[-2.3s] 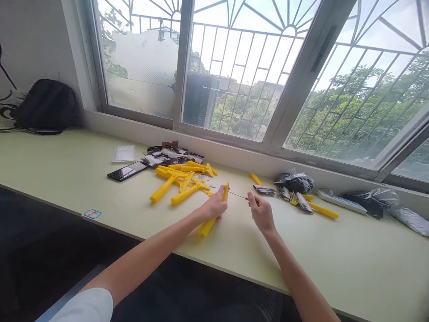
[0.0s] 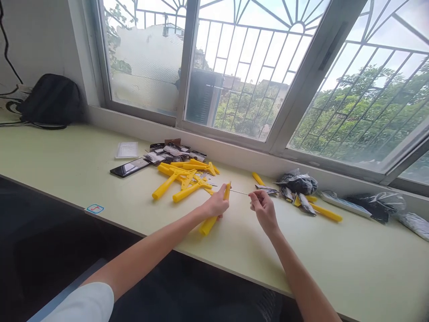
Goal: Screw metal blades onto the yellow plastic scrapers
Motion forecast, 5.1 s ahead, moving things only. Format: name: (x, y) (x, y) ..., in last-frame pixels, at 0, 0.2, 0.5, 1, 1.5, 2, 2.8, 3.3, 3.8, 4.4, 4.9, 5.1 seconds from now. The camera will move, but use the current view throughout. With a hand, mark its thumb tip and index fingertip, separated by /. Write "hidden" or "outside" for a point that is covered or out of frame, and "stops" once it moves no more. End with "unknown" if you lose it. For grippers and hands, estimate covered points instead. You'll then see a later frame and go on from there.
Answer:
left hand: (228, 203)/(229, 188) (228, 204)/(229, 189) (228, 203)/(230, 189) (228, 203)/(230, 189) (229, 204)/(231, 189) (229, 204)/(230, 188) (231, 188)/(232, 193) (229, 193)/(230, 190) stops

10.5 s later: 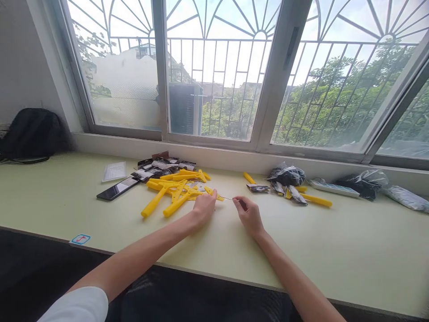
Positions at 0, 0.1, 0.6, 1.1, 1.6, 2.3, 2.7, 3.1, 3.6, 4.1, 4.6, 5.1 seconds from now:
small thin screwdriver: (232, 199) (232, 199) (233, 199) (242, 197) (283, 194) (291, 196) (293, 202) (296, 205) (272, 204) (253, 200) (234, 196) (241, 188)
yellow plastic scraper: (206, 201) (206, 201) (206, 200) (193, 206) (187, 205) stops
yellow plastic scraper: (251, 180) (251, 180) (251, 180) (251, 180) (251, 180) (261, 191) (264, 197) (275, 194) (248, 209) (208, 214) (203, 212) (202, 211)
black and white scraper wrapper: (258, 189) (258, 189) (258, 189) (258, 189) (258, 189) (277, 200) (282, 198) (231, 172) hidden hidden hidden hidden
left hand: (214, 208)/(215, 191) (212, 207)/(215, 192) (210, 204)/(215, 189) (208, 198)/(205, 186) (255, 202)/(256, 199) (278, 195)/(273, 191) (280, 197)/(283, 195) (225, 178)/(228, 174) (232, 203)/(231, 183) (227, 204)/(226, 196) (220, 203)/(220, 193) (221, 189)/(218, 188)
right hand: (234, 200)/(233, 203) (234, 200)/(232, 203) (236, 198)/(235, 201) (245, 195)/(244, 199) (282, 195)/(281, 195) (288, 194)/(285, 204) (287, 195)/(294, 206) (291, 198)/(298, 205) (271, 201)/(274, 209) unknown

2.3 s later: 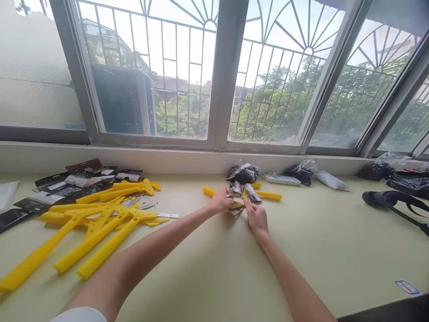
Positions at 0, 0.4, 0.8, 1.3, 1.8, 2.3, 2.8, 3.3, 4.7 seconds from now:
small thin screwdriver: (247, 200) (247, 208) (250, 211) (225, 218) (202, 219) (177, 219) (184, 207) (173, 225) (172, 224)
yellow plastic scraper: (220, 196) (223, 203) (233, 198) (205, 223) (156, 241) (148, 240) (146, 239) (146, 240) (147, 245)
black and white scraper wrapper: (235, 206) (237, 205) (182, 182) hidden hidden hidden hidden hidden hidden
left hand: (234, 201)/(231, 196) (235, 204)/(238, 200) (175, 190)/(179, 184) (175, 230)/(175, 200) (166, 232)/(171, 217) (158, 234)/(164, 215) (155, 214)/(158, 209) (156, 223)/(160, 207) (156, 231)/(164, 214)
right hand: (244, 199)/(242, 210) (241, 201)/(250, 212) (245, 204)/(253, 211) (222, 216)/(228, 223) unknown

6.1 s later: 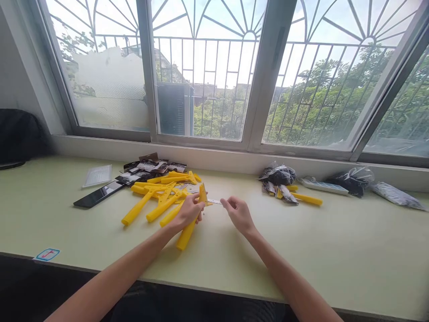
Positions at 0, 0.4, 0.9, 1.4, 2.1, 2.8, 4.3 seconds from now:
small thin screwdriver: (219, 201) (219, 202) (220, 200) (221, 201) (220, 202) (220, 202) (228, 202)
left hand: (206, 205)/(209, 194) (206, 205)/(208, 194) (205, 198)/(206, 204) (204, 191)/(205, 201) (204, 191)/(204, 201) (205, 194)/(208, 198) (210, 200)/(207, 196)
right hand: (221, 199)/(225, 210) (221, 199)/(226, 212) (223, 197)/(225, 205) (226, 195)/(224, 201) (222, 199)/(225, 206) (222, 199)/(225, 208) (231, 196)/(231, 204)

